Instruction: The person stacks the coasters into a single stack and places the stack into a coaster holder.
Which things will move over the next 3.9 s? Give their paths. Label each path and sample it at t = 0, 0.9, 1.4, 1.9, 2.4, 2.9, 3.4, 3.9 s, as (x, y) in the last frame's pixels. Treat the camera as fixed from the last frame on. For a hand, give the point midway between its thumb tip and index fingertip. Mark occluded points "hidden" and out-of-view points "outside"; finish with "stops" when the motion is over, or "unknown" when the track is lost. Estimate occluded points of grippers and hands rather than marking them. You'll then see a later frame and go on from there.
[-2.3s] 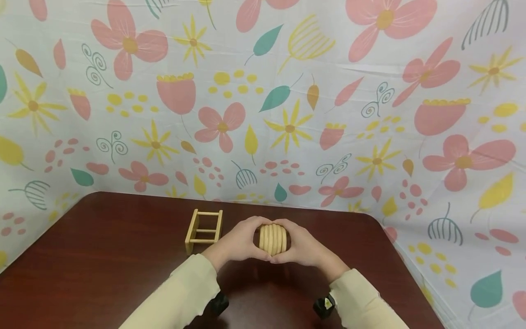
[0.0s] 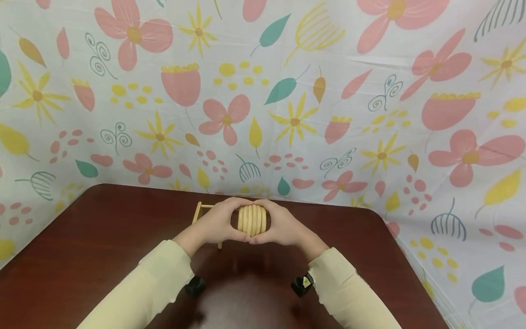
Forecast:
stack of round wooden coasters: (251, 220) (244, 216) (232, 206) (220, 205) (211, 208) (210, 209) (208, 212) (212, 216)
left hand: (261, 220) (253, 215) (240, 207) (230, 205) (220, 207) (218, 208) (218, 212) (221, 216)
right hand: (258, 221) (250, 216) (239, 209) (228, 205) (218, 208) (217, 209) (218, 213) (221, 217)

